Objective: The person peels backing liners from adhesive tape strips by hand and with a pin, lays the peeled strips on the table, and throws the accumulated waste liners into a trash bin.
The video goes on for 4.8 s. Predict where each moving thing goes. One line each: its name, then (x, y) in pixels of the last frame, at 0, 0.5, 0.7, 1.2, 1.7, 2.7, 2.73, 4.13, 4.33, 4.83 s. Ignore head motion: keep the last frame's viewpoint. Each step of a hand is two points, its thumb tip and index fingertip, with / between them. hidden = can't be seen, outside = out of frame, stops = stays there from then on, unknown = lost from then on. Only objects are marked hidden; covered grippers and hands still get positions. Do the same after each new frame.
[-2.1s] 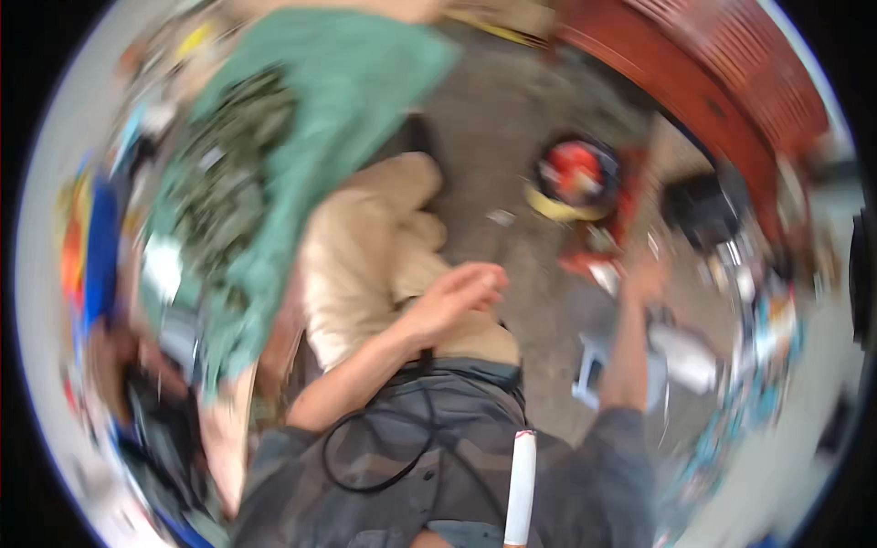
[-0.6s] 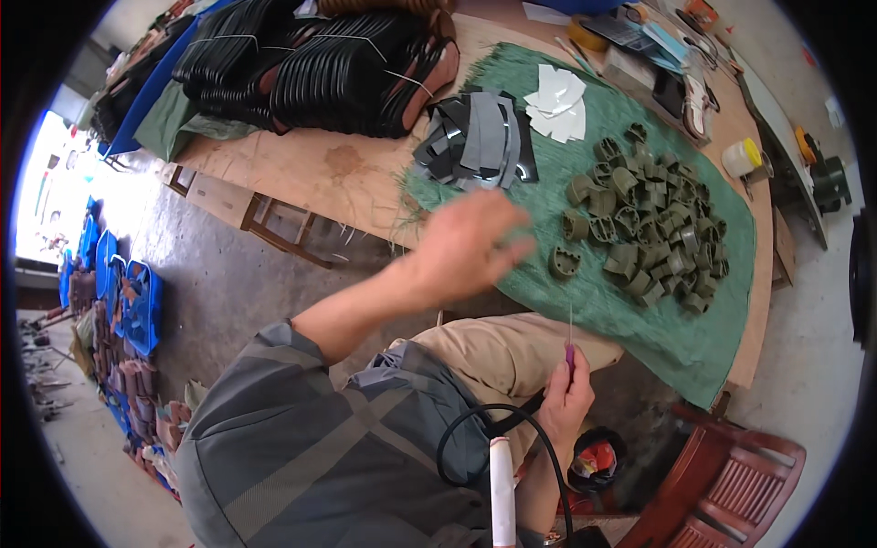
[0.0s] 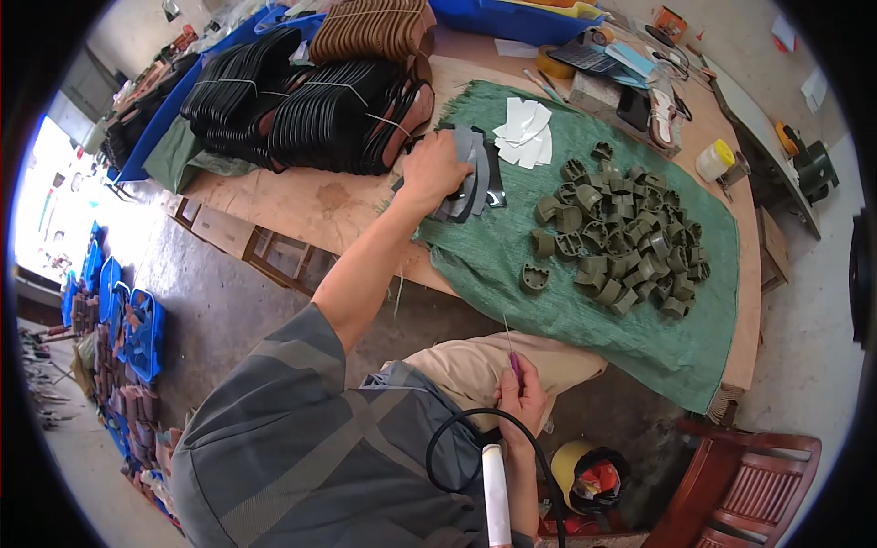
pin with purple handle: (513, 355) (530, 371) (538, 374) (571, 352) (599, 326) (593, 328) (592, 328) hidden hidden hidden
white adhesive strip: hidden hidden hidden (543, 147) (587, 305) (571, 331) (571, 331) (532, 285) (500, 231) (507, 211)
bunch of translucent backing liners: hidden hidden hidden hidden hidden hidden hidden (533, 376) (544, 403) (546, 399)
left hand: (470, 167)/(448, 144) (529, 116)/(511, 111) (511, 112)/(499, 111) (536, 144)/(540, 129) (598, 293)/(601, 294) (593, 304)/(599, 328) (593, 303)/(599, 328) (528, 250)/(534, 261) (503, 204)/(504, 207) (512, 181)/(513, 181)
right hand: (508, 372)/(513, 356) (525, 387)/(529, 374) (532, 390)/(534, 376) (570, 364)/(573, 349) (598, 340)/(604, 331) (595, 340)/(582, 343) (595, 339)/(582, 342) (539, 406)/(536, 394) (544, 422)/(539, 415) (543, 401)/(536, 395)

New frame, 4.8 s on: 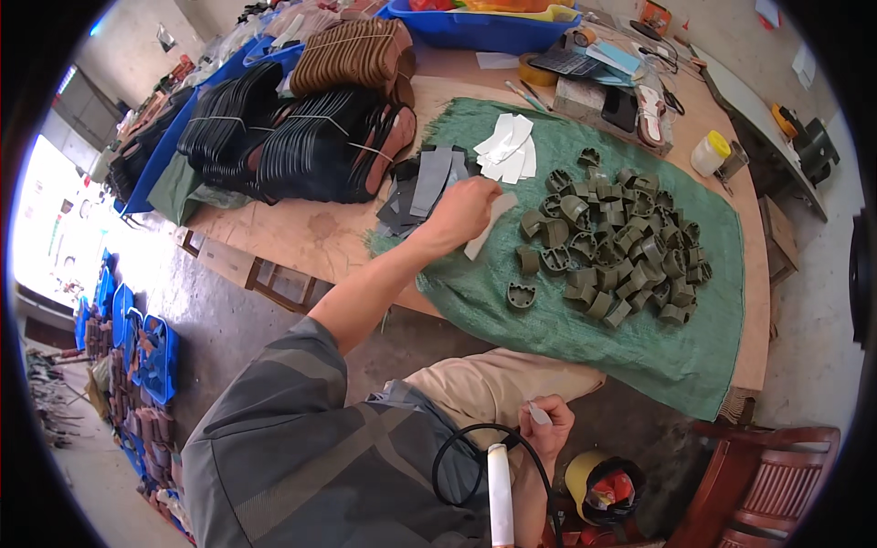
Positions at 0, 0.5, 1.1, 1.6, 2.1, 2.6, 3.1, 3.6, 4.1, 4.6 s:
white adhesive strip: hidden (513, 135) (489, 119) (542, 293) (540, 310) (550, 330) (535, 339) (545, 319) (494, 236) (491, 235)
bunch of translucent backing liners: (539, 414) (531, 392) (549, 360) (563, 306) (563, 311) (564, 335) (547, 344) (557, 364) (535, 418) (538, 410)
left hand: (494, 194)/(496, 193) (512, 155)/(500, 144) (492, 119)/(493, 115) (549, 287)/(563, 273) (551, 299)/(555, 302) (556, 305)/(566, 321) (547, 320)/(549, 324) (543, 296)/(549, 301) (495, 211)/(494, 208) (513, 142)/(502, 131)
right hand: (535, 415)/(529, 409) (539, 403)/(534, 397) (554, 372)/(547, 375) (568, 323)/(560, 328) (565, 321)/(555, 327) (565, 335)/(555, 335) (548, 346)/(546, 353) (555, 371)/(547, 369) (534, 435)/(529, 424) (550, 424)/(534, 407)

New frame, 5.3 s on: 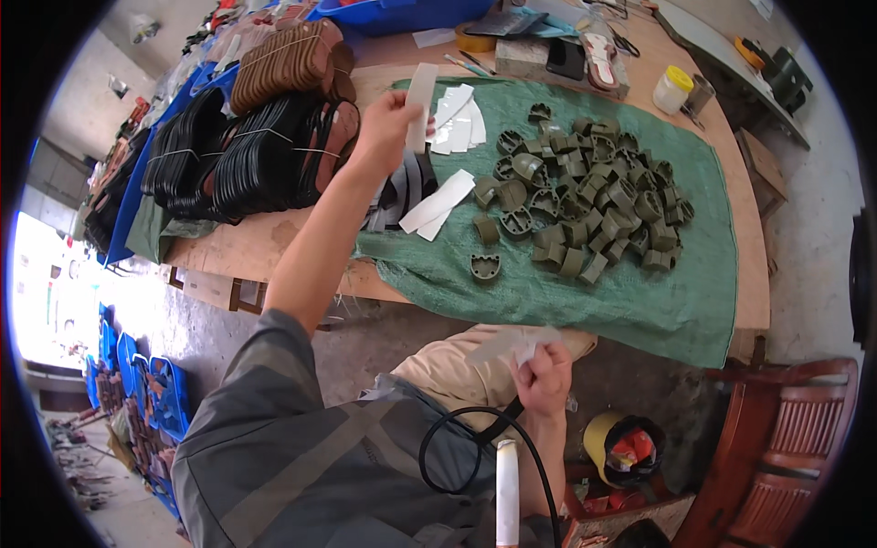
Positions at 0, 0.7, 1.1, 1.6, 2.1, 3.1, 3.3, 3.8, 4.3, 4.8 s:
pin with purple handle: hidden (526, 297) (525, 300) (528, 297) hidden hidden hidden hidden hidden (535, 272)
white adhesive strip: (418, 107) (488, 292) (488, 308) (490, 297) (491, 310) (459, 254) (440, 202) stops
white adhesive strip: hidden hidden hidden hidden hidden hidden hidden (448, 103) (429, 90) (495, 267)
bunch of translucent backing liners: (521, 344) (540, 291) (527, 305) (528, 307) (536, 293) (482, 374) (478, 379) (497, 354) (515, 328) (544, 277)
left hand: (423, 112)/(424, 104) (503, 280)/(515, 279) (511, 292)/(519, 296) (511, 279)/(518, 283) (515, 294)/(519, 300) (468, 215)/(478, 219) (455, 177)/(444, 170) (454, 105)/(441, 93) (429, 89)/(430, 79) (505, 275)/(522, 241)
right hand: (534, 349)/(528, 354) (535, 313)/(528, 318) (532, 311)/(526, 318) (537, 310)/(530, 320) (534, 305)/(525, 314) (488, 397)/(487, 391) (492, 412)/(492, 404) (506, 380)/(502, 370) (521, 340)/(517, 339) (545, 287)/(537, 297)

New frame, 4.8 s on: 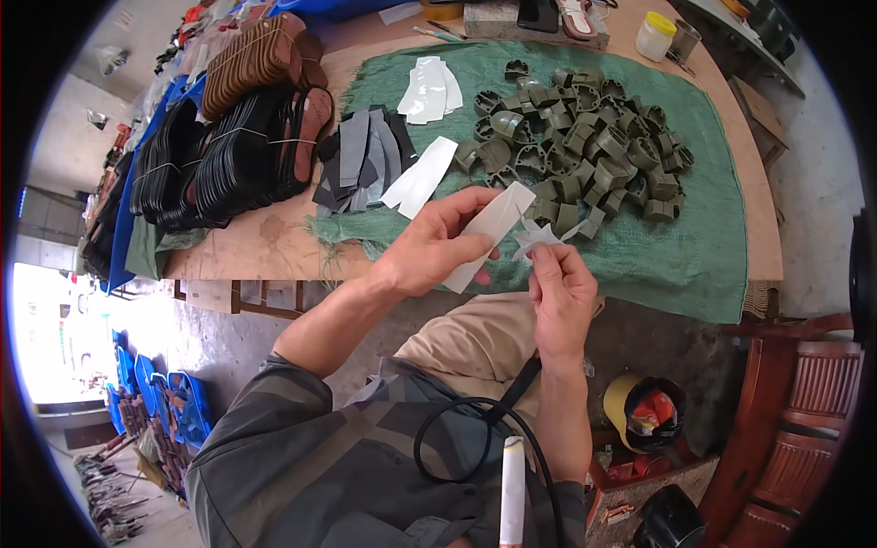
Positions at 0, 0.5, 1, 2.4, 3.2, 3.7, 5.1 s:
white adhesive strip: (489, 234) (480, 249) (482, 255) (419, 179) stops
white adhesive strip: hidden hidden hidden hidden (425, 77) (412, 85) (491, 257)
bunch of translucent backing liners: (539, 238) (539, 246) (530, 239) (502, 339) (507, 324) (516, 300) (552, 242)
left hand: (494, 239)/(511, 202) (501, 221)/(512, 212) (506, 225)/(513, 229) (436, 141)/(429, 144) (447, 81)/(416, 73) (412, 82)/(411, 73) (512, 234)/(522, 239)
right hand: (541, 249)/(533, 261) (536, 255)/(529, 269) (533, 249)/(524, 262) (502, 373)/(493, 346) (506, 342)/(497, 327) (512, 307)/(503, 300) (537, 245)/(529, 251)

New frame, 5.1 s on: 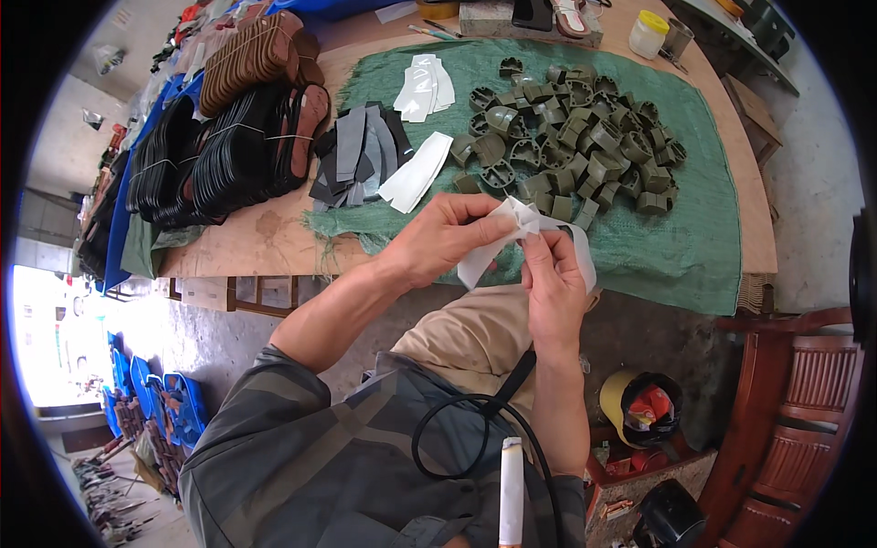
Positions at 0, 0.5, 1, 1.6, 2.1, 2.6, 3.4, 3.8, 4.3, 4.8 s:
white adhesive strip: (488, 245) (489, 269) (456, 245) (422, 177) stops
white adhesive strip: hidden hidden hidden hidden (418, 89) (464, 166) (494, 252) (493, 234) (499, 245) (507, 268)
bunch of translucent backing liners: (548, 232) (545, 248) (497, 334) (515, 350) (517, 335) (539, 266) (549, 239) (545, 241) (543, 247) (542, 259)
left hand: (509, 223)/(518, 229) (504, 223)/(527, 243) (464, 195)/(478, 203) (441, 148)/(426, 141) (432, 82)/(413, 79) (462, 162)/(474, 124) (518, 221)/(525, 215) (514, 207)/(523, 200) (520, 217)/(528, 213) (525, 230)/(543, 232)
right hand: (533, 234)/(525, 241) (538, 255)/(511, 264) (488, 343)/(480, 336) (509, 357)/(498, 348) (512, 345)/(499, 335) (531, 275)/(521, 259) (548, 243)/(537, 235) (548, 248)/(536, 241) (550, 242)/(537, 234) (555, 243)/(540, 249)

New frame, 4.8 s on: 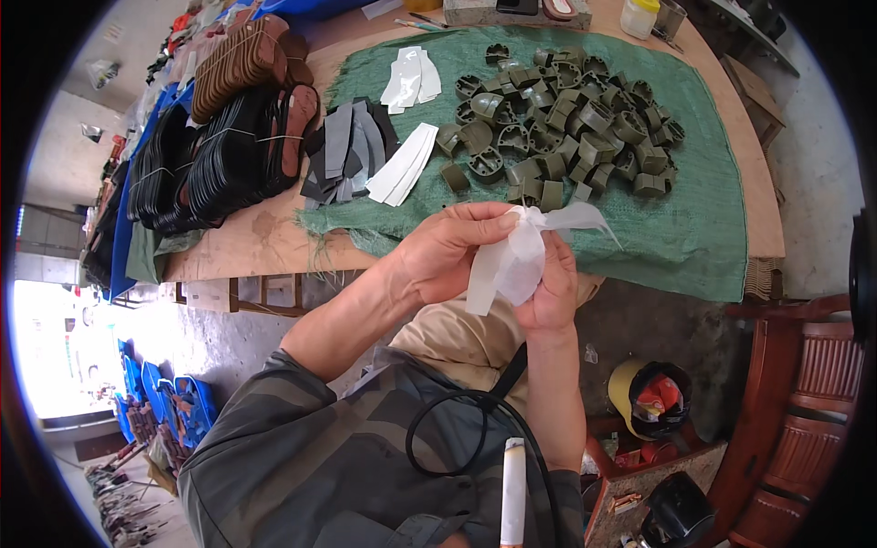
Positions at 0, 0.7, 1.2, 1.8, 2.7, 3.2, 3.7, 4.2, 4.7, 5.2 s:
white adhesive strip: (489, 258) (456, 239) (408, 165) (403, 164) (403, 164) (403, 164) (403, 164) (403, 164) (403, 164) hidden
white adhesive strip: hidden hidden hidden (421, 71) (473, 226) (479, 229) (481, 230) (478, 254) (484, 255) (407, 176)
bunch of translucent backing liners: (530, 247) (501, 312) (510, 354) (516, 338) (540, 238) (534, 245) (534, 244) (539, 241) (528, 248) (468, 343)
left hand: (508, 217)/(528, 218) (472, 178)/(483, 190) (422, 134)/(412, 133) (430, 72)/(403, 65) (469, 234)/(493, 177) (491, 206)/(502, 198) (496, 205)/(506, 199) (499, 222)/(513, 217) (494, 207)/(512, 219) (405, 127)/(418, 131)
right hand: (543, 230)/(527, 236) (507, 318)/(496, 301) (531, 359)/(511, 345) (508, 349)/(504, 339) (528, 231)/(515, 238) (529, 237)/(518, 236) (532, 234)/(520, 232) (528, 237)/(522, 229) (536, 244)/(524, 224) (483, 371)/(481, 348)

